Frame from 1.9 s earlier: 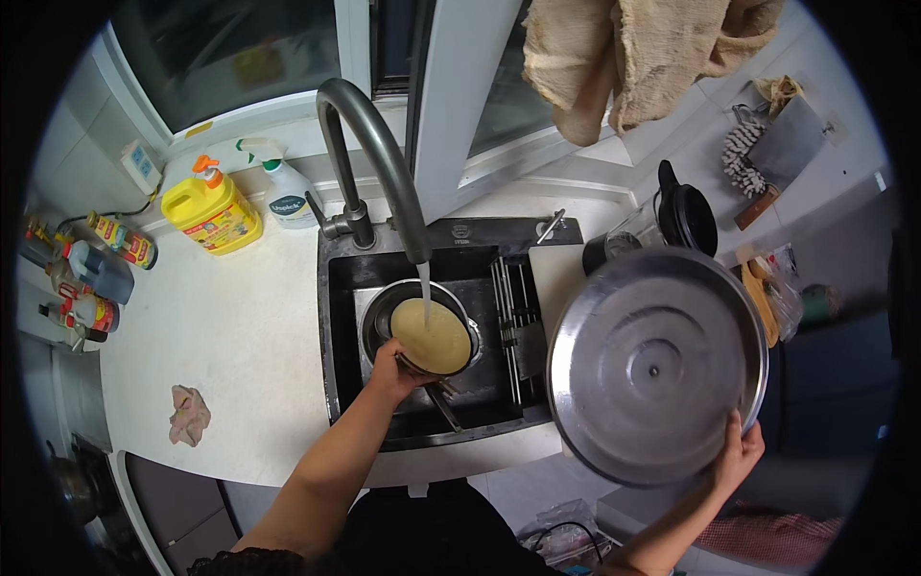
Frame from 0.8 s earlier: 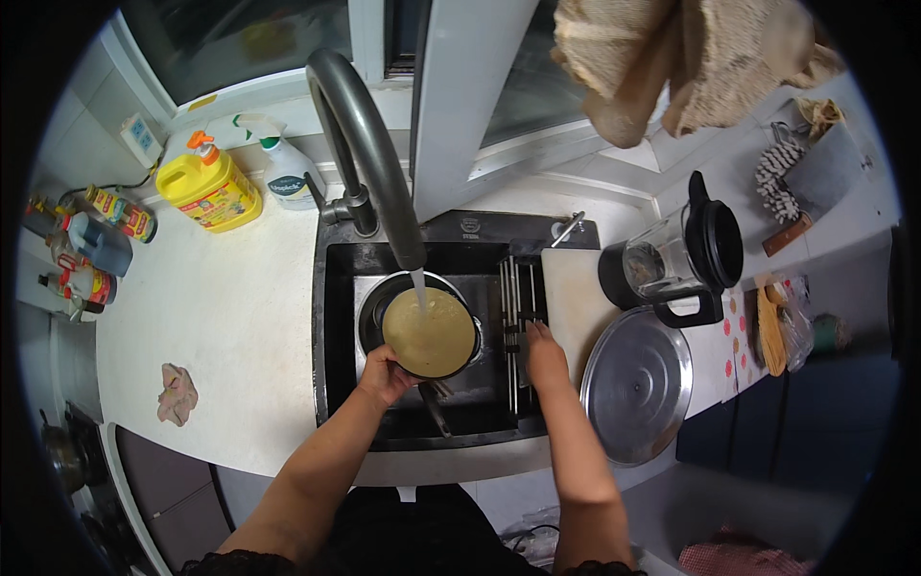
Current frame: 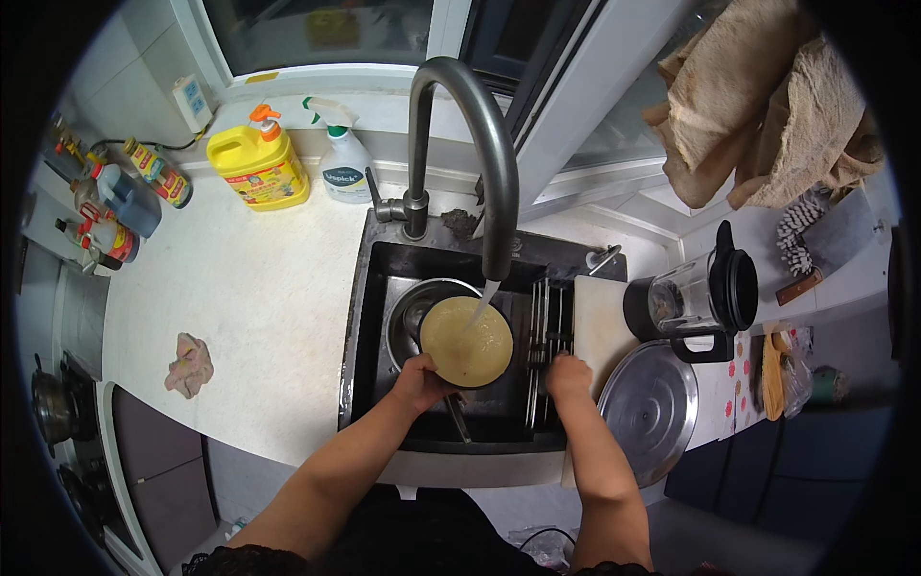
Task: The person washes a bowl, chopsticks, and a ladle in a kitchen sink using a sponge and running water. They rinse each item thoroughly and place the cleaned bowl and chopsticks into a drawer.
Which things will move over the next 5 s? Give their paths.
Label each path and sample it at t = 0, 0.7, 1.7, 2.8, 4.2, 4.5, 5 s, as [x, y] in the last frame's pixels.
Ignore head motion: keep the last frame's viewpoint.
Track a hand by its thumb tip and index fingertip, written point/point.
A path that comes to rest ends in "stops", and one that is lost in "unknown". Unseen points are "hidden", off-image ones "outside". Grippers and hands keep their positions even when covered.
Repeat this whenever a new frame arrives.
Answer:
gray scouring sponge: [558, 363] [468, 363] [448, 337] [480, 357] [467, 363] [456, 375] hidden
left hand: [435, 365]/[458, 345] [440, 369]/[460, 354] [442, 383]/[457, 373] [434, 351]/[435, 332] [425, 351]/[421, 332] [428, 357]/[413, 335] [427, 365]/[415, 340]
right hand: [558, 366]/[561, 366] [457, 401]/[461, 370] [454, 340]/[452, 323] [473, 382]/[466, 364] [464, 384]/[457, 371] [454, 387]/[451, 380] [455, 397]/[453, 395]

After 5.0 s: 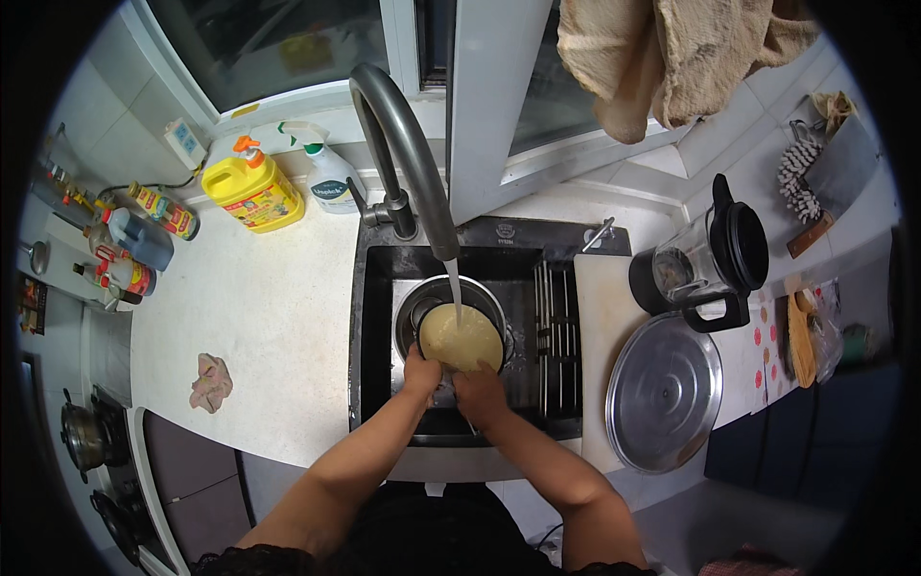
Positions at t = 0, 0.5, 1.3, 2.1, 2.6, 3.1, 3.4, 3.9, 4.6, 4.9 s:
yellow bowl with dark rim: [460, 340] [457, 358] [463, 343] [469, 300] [434, 339] [436, 328] [446, 317] [451, 326] [447, 336] [442, 322]
gray scouring sponge: hidden hidden [483, 314] [472, 321] [458, 331] [471, 336] [470, 334] [481, 332] [483, 358] [459, 341]
left hand: [434, 360]/[422, 337] [429, 321]/[446, 319] [428, 335]/[436, 349] [452, 318]/[455, 325] [402, 319]/[420, 323] [405, 313]/[420, 322] [433, 325]/[433, 335] [437, 309]/[436, 325] [409, 299]/[430, 300] [418, 308]/[434, 308]
right hand: [464, 389]/[462, 387] [494, 384]/[493, 369] [486, 309]/[477, 310] [468, 333]/[482, 319] [471, 335]/[474, 328] [473, 329]/[477, 329] [471, 327]/[472, 330] [475, 342]/[482, 329] [489, 334]/[477, 334] [468, 345]/[475, 336]

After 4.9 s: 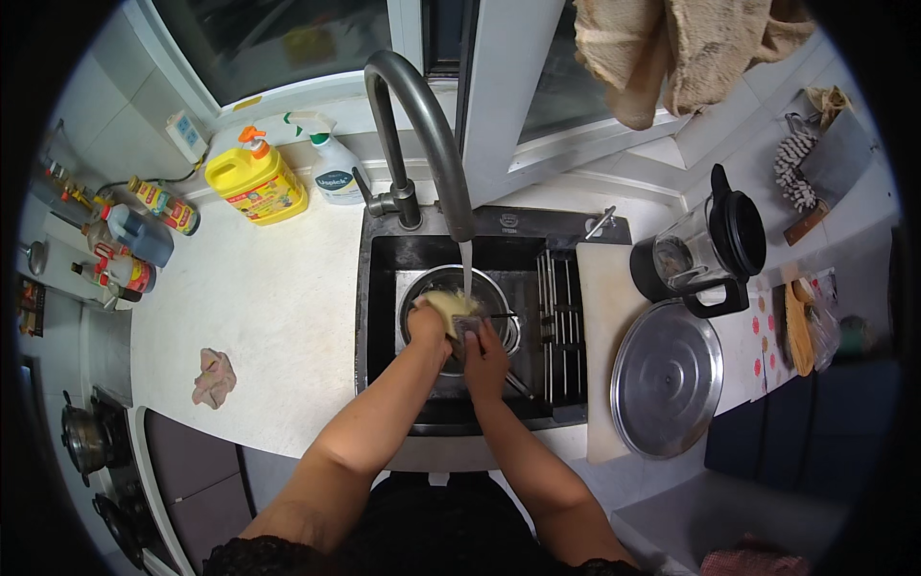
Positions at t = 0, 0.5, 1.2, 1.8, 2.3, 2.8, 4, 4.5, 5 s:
yellow bowl with dark rim: [448, 311] [415, 318] [295, 299] stops
gray scouring sponge: [466, 328] [498, 329] [466, 319] [468, 319] [456, 327] [444, 335] [480, 319] stops
bunch of wooden and black chopsticks: [473, 370] [473, 370] [443, 325] [467, 336] [466, 317] [464, 327] [455, 352] [448, 358] [460, 356]
left hand: [424, 297]/[440, 297] [402, 302]/[408, 295] [311, 351]/[315, 343] [420, 353]/[401, 331] [465, 347]/[466, 357] [453, 347]/[457, 372] [449, 372]/[455, 391] [433, 386]/[441, 400] [455, 376]/[461, 394]
right hand: [475, 333]/[481, 324] [504, 326]/[507, 326] [455, 339]/[456, 333] [460, 334]/[470, 327] [489, 308]/[490, 324] [476, 326]/[457, 328] [476, 307]/[473, 313] [482, 309]/[499, 317] [473, 313]/[469, 321]

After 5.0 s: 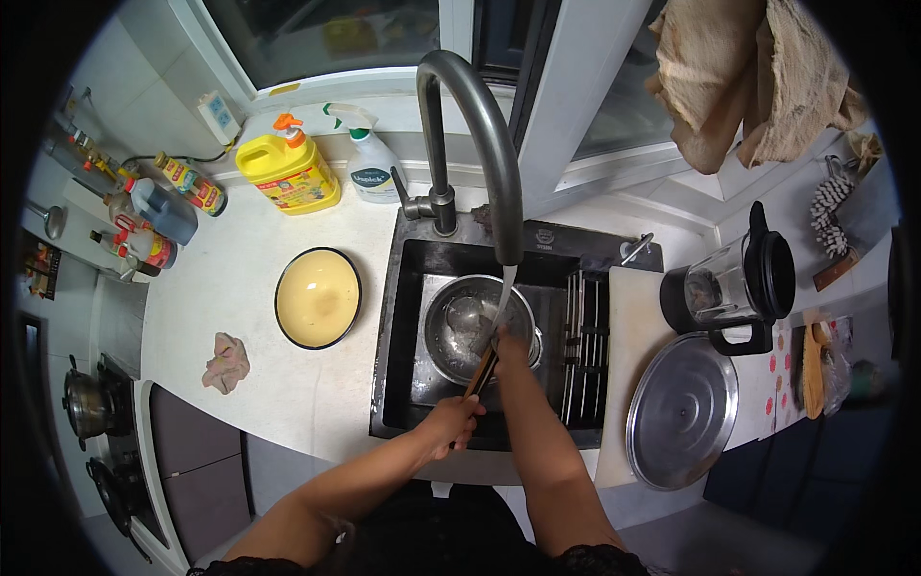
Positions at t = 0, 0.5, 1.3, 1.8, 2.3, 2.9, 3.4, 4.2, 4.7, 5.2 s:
gray scouring sponge: [504, 334] [493, 335] [498, 370] [495, 373] [506, 378] [501, 378] [496, 351] [493, 342] [492, 346] [483, 364]
bunch of wooden and black chopsticks: [482, 372] [478, 366] [490, 337] [476, 311] [334, 263] [316, 293] stops
steel ladle with green handle: [489, 343] [489, 343] [489, 343] [489, 343] [489, 343] [489, 343] [486, 347] [466, 348] [463, 363] [457, 379]
left hand: [474, 390]/[477, 409] [464, 376]/[471, 407] [494, 294]/[500, 301] [488, 317]/[494, 317] [347, 258]/[355, 254] [308, 281]/[317, 288] [421, 401]/[414, 382] [447, 403]/[442, 405] [451, 417]/[452, 409] [447, 425]/[448, 418]
right hand: [496, 326]/[491, 333] [491, 318]/[488, 324] [493, 359]/[488, 359] [499, 374]/[499, 364] [505, 378]/[511, 367] [500, 371]/[508, 360] [490, 358]/[492, 351] [498, 338]/[497, 317] [486, 333]/[490, 331] [489, 346]/[490, 352]

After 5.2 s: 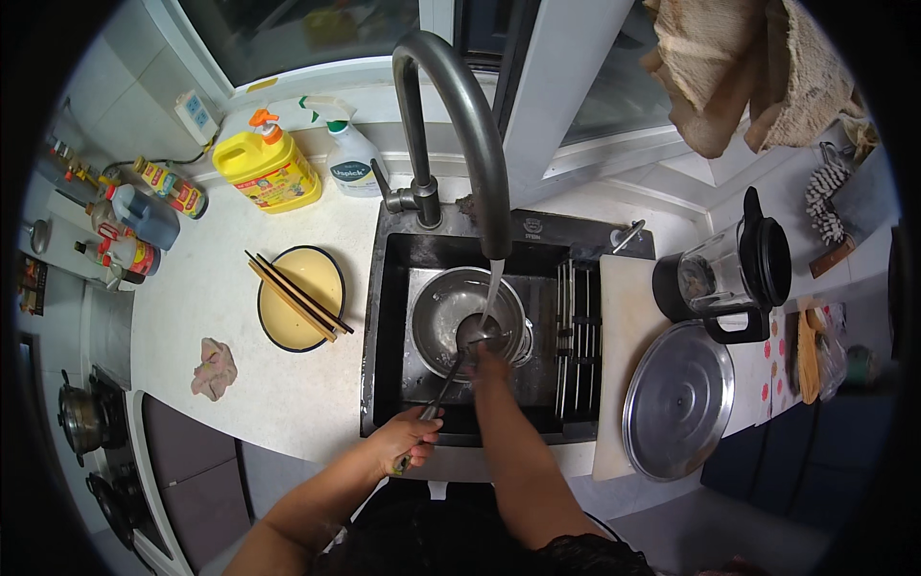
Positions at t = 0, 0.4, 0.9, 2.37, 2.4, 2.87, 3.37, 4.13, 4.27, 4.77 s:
yellow bowl with dark rim: [301, 298] [301, 298] [301, 298] [301, 298] [301, 298] [300, 297] [271, 308] [215, 301] stops
gray scouring sponge: [475, 359] [462, 348] [458, 344] [474, 337] [474, 335] [488, 336] [418, 350] [335, 332] [327, 326] [393, 280]
bunch of wooden and black chopsticks: [298, 295] [298, 295] [298, 295] [298, 295] [298, 295] [300, 292] [272, 298] [211, 294] stops
steel ladle with green handle: [445, 387] [455, 380] [453, 365] [484, 344] [483, 341] [491, 348] [420, 360] [338, 341] [325, 334] [354, 345]
left hand: [439, 424]/[441, 417] [444, 428]/[438, 398] [444, 419]/[445, 371] [477, 396]/[474, 399] [475, 394]/[472, 399] [306, 336]/[318, 333] [285, 345]/[292, 334] [228, 335]/[242, 331] [248, 344]/[266, 341] [349, 375]/[351, 368]
right hand: [480, 339]/[481, 345] [461, 344]/[461, 346] [471, 332]/[466, 334] [490, 326]/[485, 344] [491, 325]/[487, 343] [501, 326]/[493, 339] [443, 337]/[433, 346] [347, 318]/[349, 333] [332, 316]/[337, 330] [409, 269]/[402, 286]

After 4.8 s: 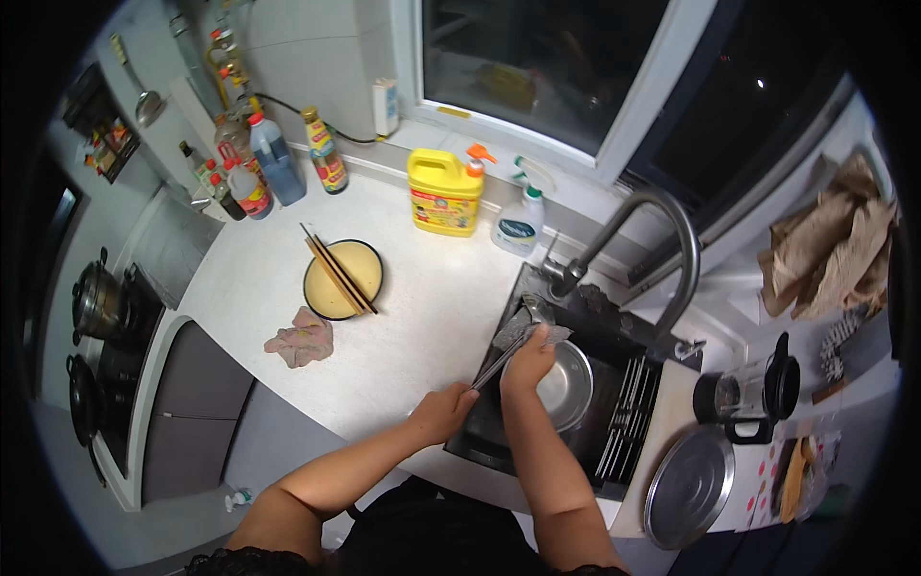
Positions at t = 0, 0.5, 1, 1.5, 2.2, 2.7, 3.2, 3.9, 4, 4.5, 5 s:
gray scouring sponge: [524, 330] [580, 378] [583, 395] [496, 249] [491, 201] [483, 198] [482, 205] [557, 339] [558, 351] [581, 388] [574, 382]
steel ladle with green handle: [491, 370] [503, 369] [511, 373] [438, 306] [438, 281] [431, 278] [432, 280] [482, 388] [486, 398] [533, 410] [538, 422]
left hand: [476, 394]/[466, 388] [485, 392]/[474, 403] [491, 388]/[479, 392] [411, 329]/[406, 349] [408, 306]/[406, 322] [403, 304]/[402, 323] [403, 305]/[402, 327] [443, 403]/[431, 408] [458, 413]/[446, 416] [511, 433]/[498, 427] [521, 453]/[515, 435]
right hand: [543, 326]/[526, 337] [578, 381]/[578, 373] [580, 397]/[580, 386] [513, 220]/[498, 225] [500, 162]/[492, 178] [484, 156]/[476, 171] [491, 161]/[480, 176] [555, 352]/[564, 333] [523, 369]/[540, 350] [578, 389]/[586, 387] [587, 379]/[579, 375]

